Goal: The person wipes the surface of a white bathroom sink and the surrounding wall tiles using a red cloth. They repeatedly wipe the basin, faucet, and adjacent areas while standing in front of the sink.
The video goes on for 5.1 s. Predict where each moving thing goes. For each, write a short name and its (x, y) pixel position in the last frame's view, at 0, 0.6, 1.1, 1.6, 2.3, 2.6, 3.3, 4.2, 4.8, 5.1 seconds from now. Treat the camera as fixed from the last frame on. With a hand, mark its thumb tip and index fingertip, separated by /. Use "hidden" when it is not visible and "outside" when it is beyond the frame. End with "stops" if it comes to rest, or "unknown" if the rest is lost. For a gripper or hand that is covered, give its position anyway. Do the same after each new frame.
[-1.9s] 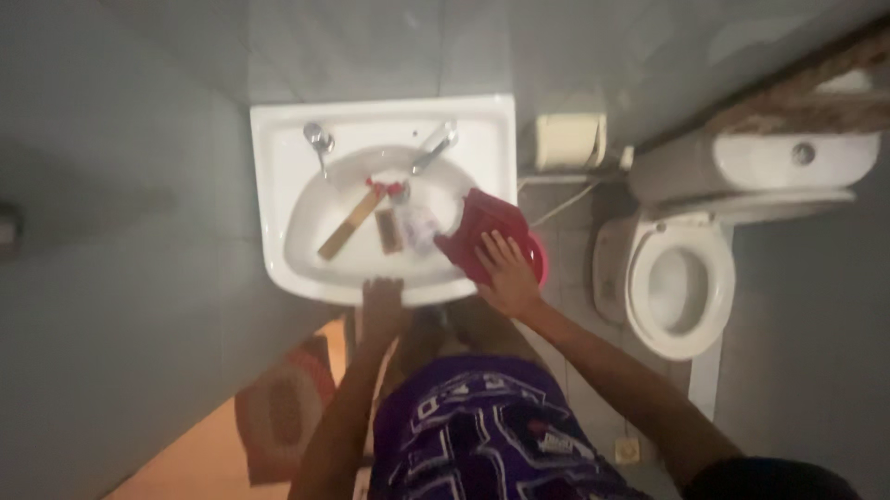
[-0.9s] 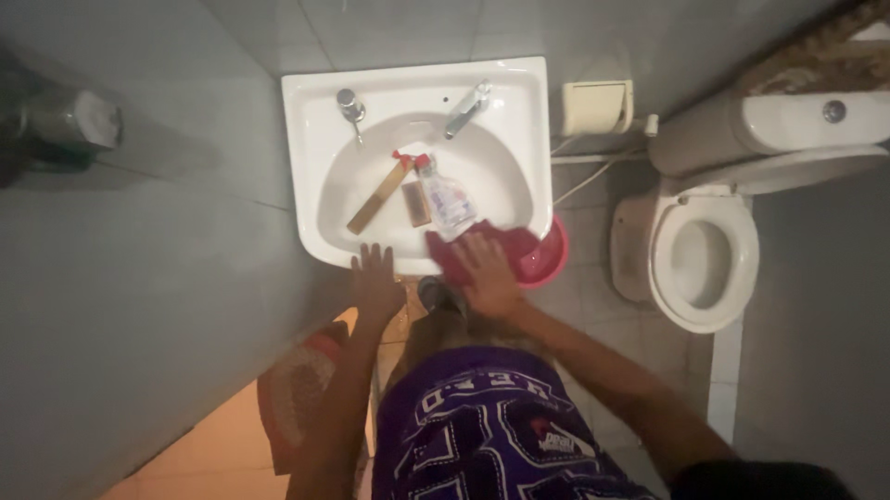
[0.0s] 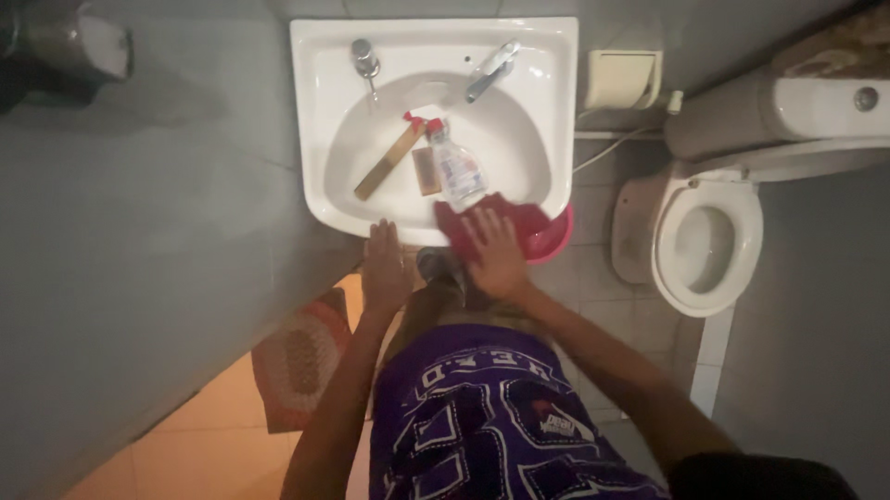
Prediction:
red cloth: (488, 228) (440, 238) (356, 225) (354, 228) (309, 235) (297, 249) (267, 122) (267, 164) (357, 194) (372, 105)
left hand: (408, 255)/(388, 224) (486, 244)/(465, 209) (399, 246)/(374, 211) (393, 224)/(327, 228) (347, 233)/(284, 243) (299, 258)/(285, 254) (315, 135)/(276, 99) (287, 202)/(269, 155) (352, 205)/(336, 194) (371, 105)/(350, 99)
right hand: (471, 264)/(468, 217) (490, 251)/(497, 217) (486, 256)/(488, 223) (453, 269)/(447, 234) (453, 245)/(447, 224) (447, 235)/(439, 219) (448, 221)/(440, 206) (452, 226)/(450, 211) stops

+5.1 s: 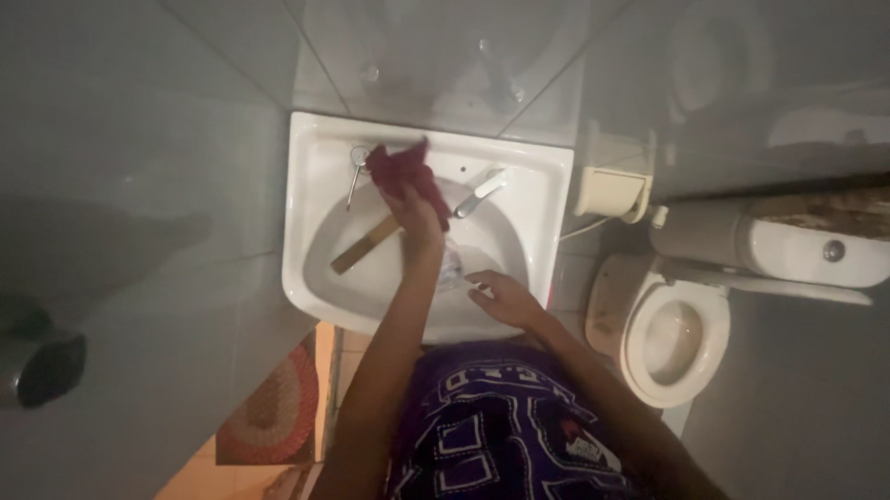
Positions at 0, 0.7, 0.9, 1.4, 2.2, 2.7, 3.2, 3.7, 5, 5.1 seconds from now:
red cloth: (406, 179) (453, 171) (448, 176) (450, 284) (485, 289) (466, 309) (466, 286) (467, 300) (466, 290) (465, 281)
left hand: (407, 180)/(386, 170) (469, 181)/(459, 163) (446, 193)/(439, 174) (416, 268)/(442, 263) (444, 283)/(444, 269) (445, 292)/(443, 284) (459, 315)/(467, 298) (484, 344)/(483, 332) (465, 295)/(450, 270) (465, 304)/(454, 273)
right hand: (471, 294)/(467, 278) (475, 290)/(470, 275) (473, 288)/(470, 273) (497, 267)/(465, 266) (502, 322)/(500, 306) (488, 331)/(475, 317) (500, 333)/(508, 265) (486, 334)/(487, 322) (485, 273)/(481, 264) (486, 274)/(483, 262)

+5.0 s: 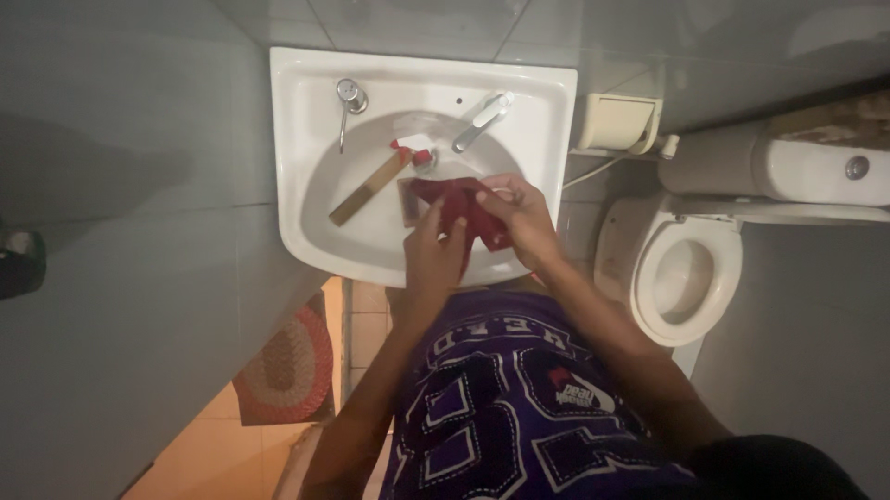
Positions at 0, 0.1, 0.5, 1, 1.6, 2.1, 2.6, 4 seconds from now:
red cloth: (463, 212) (462, 204) (461, 197) (475, 226) (471, 267) (479, 261) (469, 272) (457, 184)
left hand: (462, 217)/(445, 193) (463, 228)/(451, 198) (479, 261)/(453, 189) (439, 227)/(428, 213) (448, 306)/(446, 294) (450, 273)/(443, 271) (450, 274)/(455, 256) (453, 168)/(440, 161)
right hand: (482, 193)/(478, 185) (483, 195)/(481, 184) (480, 222)/(474, 184) (498, 207)/(488, 192) (518, 297)/(502, 271) (506, 253)/(499, 243) (486, 280)/(482, 261) (493, 153)/(487, 134)

